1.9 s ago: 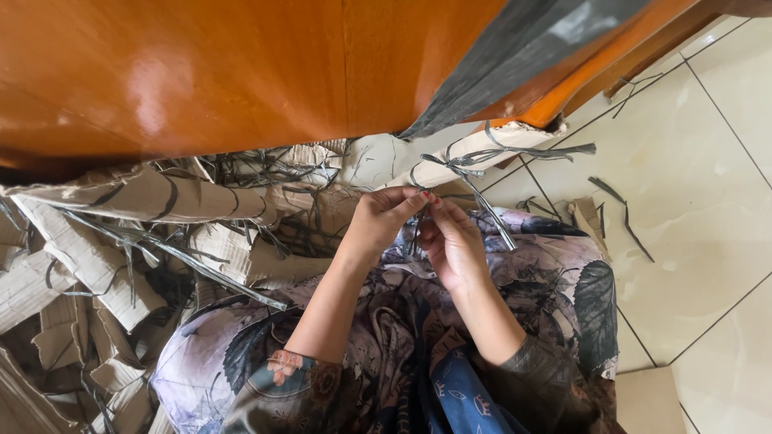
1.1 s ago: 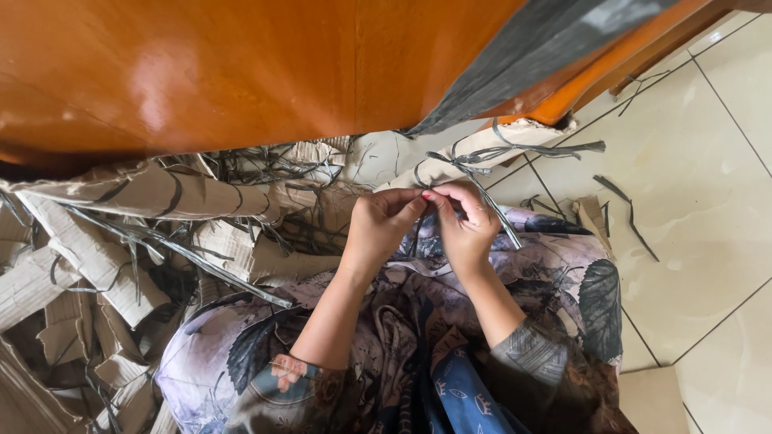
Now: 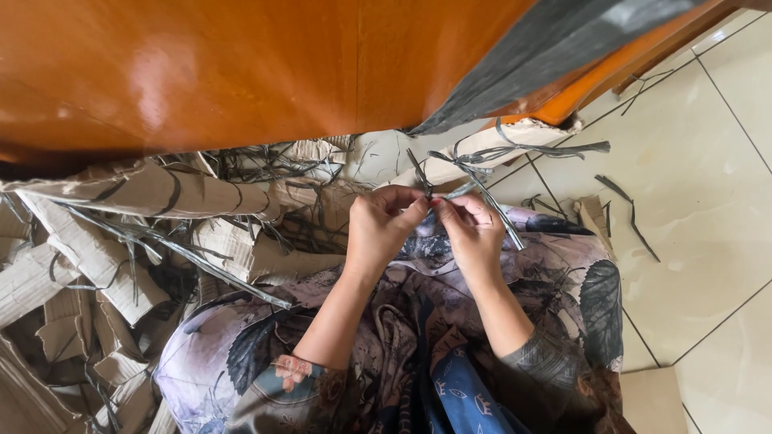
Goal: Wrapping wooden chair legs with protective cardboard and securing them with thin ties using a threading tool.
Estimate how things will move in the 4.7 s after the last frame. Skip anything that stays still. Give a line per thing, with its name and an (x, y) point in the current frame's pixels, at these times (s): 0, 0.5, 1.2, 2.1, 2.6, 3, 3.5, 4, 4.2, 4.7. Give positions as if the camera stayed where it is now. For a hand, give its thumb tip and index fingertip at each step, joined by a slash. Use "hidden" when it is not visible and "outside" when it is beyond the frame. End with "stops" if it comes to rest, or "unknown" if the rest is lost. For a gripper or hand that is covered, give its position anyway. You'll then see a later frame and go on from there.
thin dark gray plastic tie: hidden hidden hidden hidden hidden (378, 230) (423, 222) (385, 235) (403, 236) (404, 189)
left hand: (428, 204)/(428, 197) (402, 191)/(408, 188) (395, 196)/(394, 189) (279, 226)/(284, 211) (302, 261)/(289, 220) (330, 241)/(348, 198) (352, 225)/(357, 226) (379, 231)/(381, 228) (396, 232)/(396, 231) (416, 204)/(401, 180)
right hand: (432, 204)/(436, 203) (456, 198)/(456, 200) (446, 213)/(447, 216) (327, 229)/(327, 219) (343, 237)/(334, 232) (372, 237)/(376, 232) (432, 224)/(429, 221) (389, 249)/(379, 222) (413, 245)/(411, 241) (446, 212)/(449, 215)

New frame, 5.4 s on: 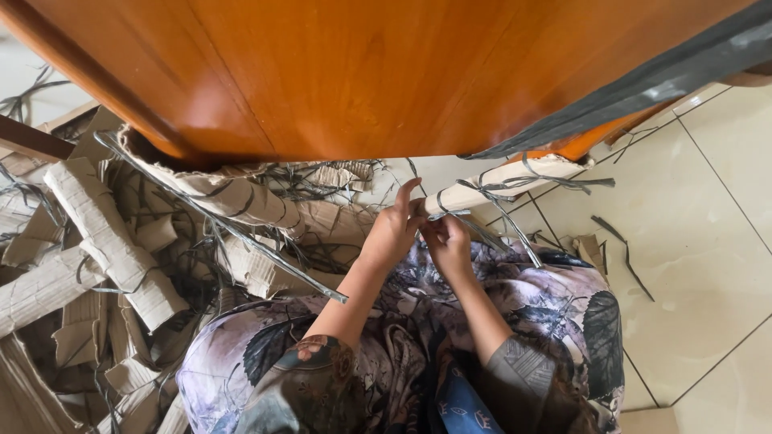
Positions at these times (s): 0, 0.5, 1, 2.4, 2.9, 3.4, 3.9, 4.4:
thin dark gray plastic tie: (417, 207) (411, 207) (411, 212) (430, 231) (428, 236) (432, 231) (424, 226) (419, 224)
left hand: (420, 222)/(417, 180) (410, 209)/(415, 197) (415, 224)/(411, 229) (432, 230)/(425, 230) (429, 228)/(424, 229) (430, 236)/(425, 232) (428, 240)/(427, 237) (423, 241)/(423, 241)
right hand: (418, 224)/(428, 231) (414, 225)/(427, 232) (424, 224)/(431, 231) (429, 242)/(432, 246) (418, 259)/(425, 270) (442, 236)/(439, 228) (423, 225)/(429, 222) (422, 220)/(422, 231)

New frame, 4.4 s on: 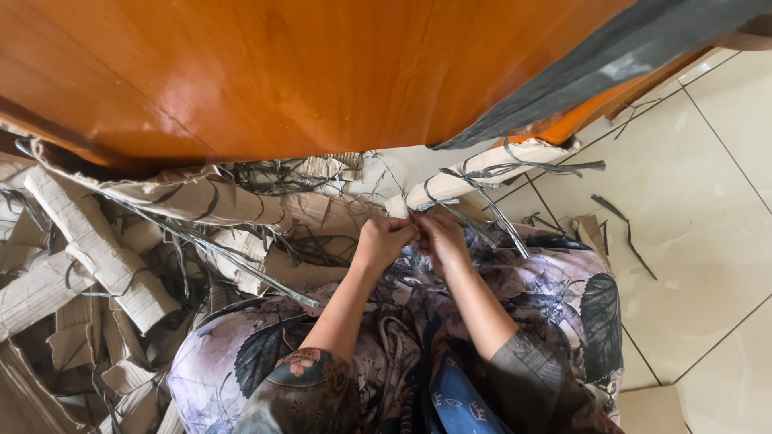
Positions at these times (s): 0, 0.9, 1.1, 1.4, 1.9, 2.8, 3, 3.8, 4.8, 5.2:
thin dark gray plastic tie: (411, 216) (417, 223) (414, 223) (411, 210) (414, 211) (426, 219) (430, 223) (423, 218) stops
left hand: (415, 233)/(416, 232) (406, 226)/(414, 234) (387, 209)/(400, 219) (372, 196)/(386, 204) (395, 203)/(401, 219) (423, 216)/(416, 210) (430, 215)/(421, 210) (423, 220)/(418, 212) stops
right hand: (414, 211)/(414, 222) (450, 221)/(448, 229) (421, 234)/(427, 240) (442, 222)/(435, 222) (445, 222)/(440, 219) (435, 232)/(443, 228) (428, 234)/(434, 232) (428, 222)/(430, 214) (423, 221)/(418, 219) (416, 231)/(413, 225)

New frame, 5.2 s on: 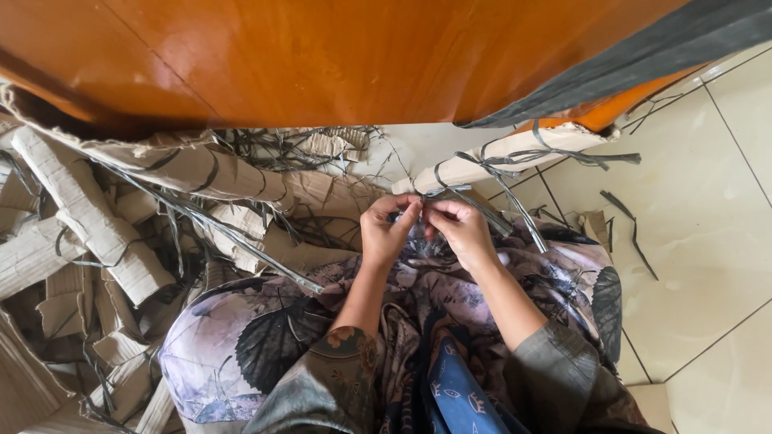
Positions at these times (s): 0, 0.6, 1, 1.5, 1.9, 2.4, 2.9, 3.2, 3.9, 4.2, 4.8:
thin dark gray plastic tie: hidden hidden hidden hidden hidden (361, 228) (419, 205) (405, 240) (400, 220) (403, 202) (413, 197)
left hand: (422, 204)/(417, 196) (413, 190)/(412, 184) (363, 208)/(366, 205) (402, 300)/(398, 286) (397, 305)/(401, 311) (391, 300)/(388, 293) (410, 310)/(395, 296) (403, 242)/(403, 249) (407, 226)/(388, 210) (419, 204)/(398, 179) (423, 206)/(407, 188)
right hand: (420, 214)/(417, 208) (442, 201)/(436, 197) (437, 240)/(441, 227) (402, 258)/(398, 252) (353, 237)/(350, 229) (353, 229)/(350, 223) (420, 235)/(413, 231) (417, 260)/(414, 257) (510, 237)/(509, 242) (450, 235)/(448, 241) (423, 201)/(428, 200)

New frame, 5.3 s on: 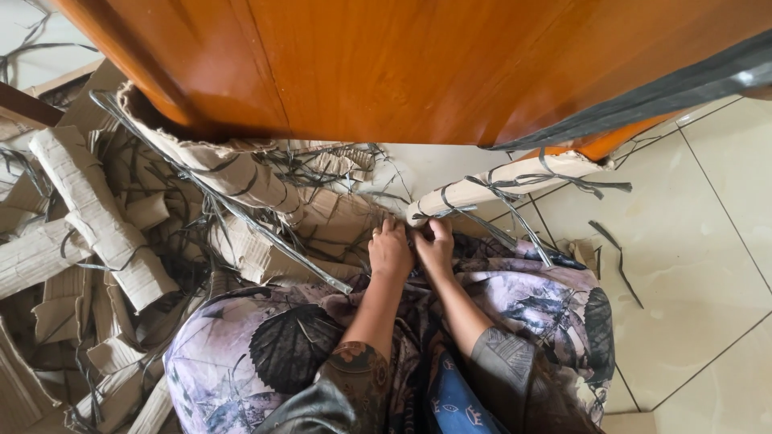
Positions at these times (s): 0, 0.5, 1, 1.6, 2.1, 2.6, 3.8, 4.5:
thin dark gray plastic tie: (415, 219) (411, 220) (415, 224) (428, 238) (426, 235) (415, 233) (419, 237) (416, 228)
left hand: (406, 243)/(402, 230) (400, 224)/(405, 210) (408, 224)/(408, 225) (425, 240)/(422, 238) (424, 238)/(422, 236) (419, 249)/(418, 248) (422, 254)/(417, 258) (394, 221)/(403, 223)
right hand: (413, 229)/(422, 222) (400, 227)/(423, 235) (407, 232)/(422, 236) (430, 251)/(428, 248) (431, 246)/(430, 240) (419, 236)/(417, 244) (428, 229)/(424, 236) (437, 249)/(434, 253)

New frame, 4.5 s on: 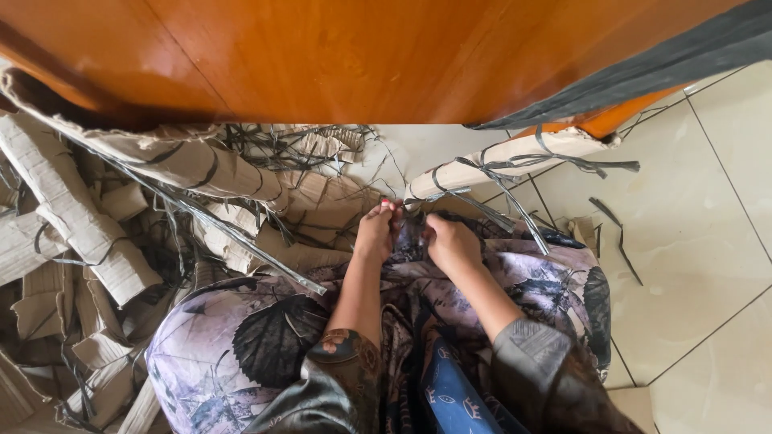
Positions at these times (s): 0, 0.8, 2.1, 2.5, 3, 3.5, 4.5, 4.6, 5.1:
left hand: (387, 203)/(396, 204) (409, 211)/(407, 216) (415, 213)/(408, 217) (414, 220)/(410, 216) (414, 220)/(411, 219) (413, 216)/(414, 215) (404, 203)/(407, 209) (418, 209)/(416, 214) (417, 208)/(420, 213)
right hand: (431, 231)/(429, 234) (444, 207)/(448, 213) (422, 216)/(423, 211) (409, 216)/(414, 211) (415, 213)/(417, 210) (419, 215)/(420, 210) (434, 212)/(433, 214) (432, 219)/(430, 217) (427, 234)/(418, 227)

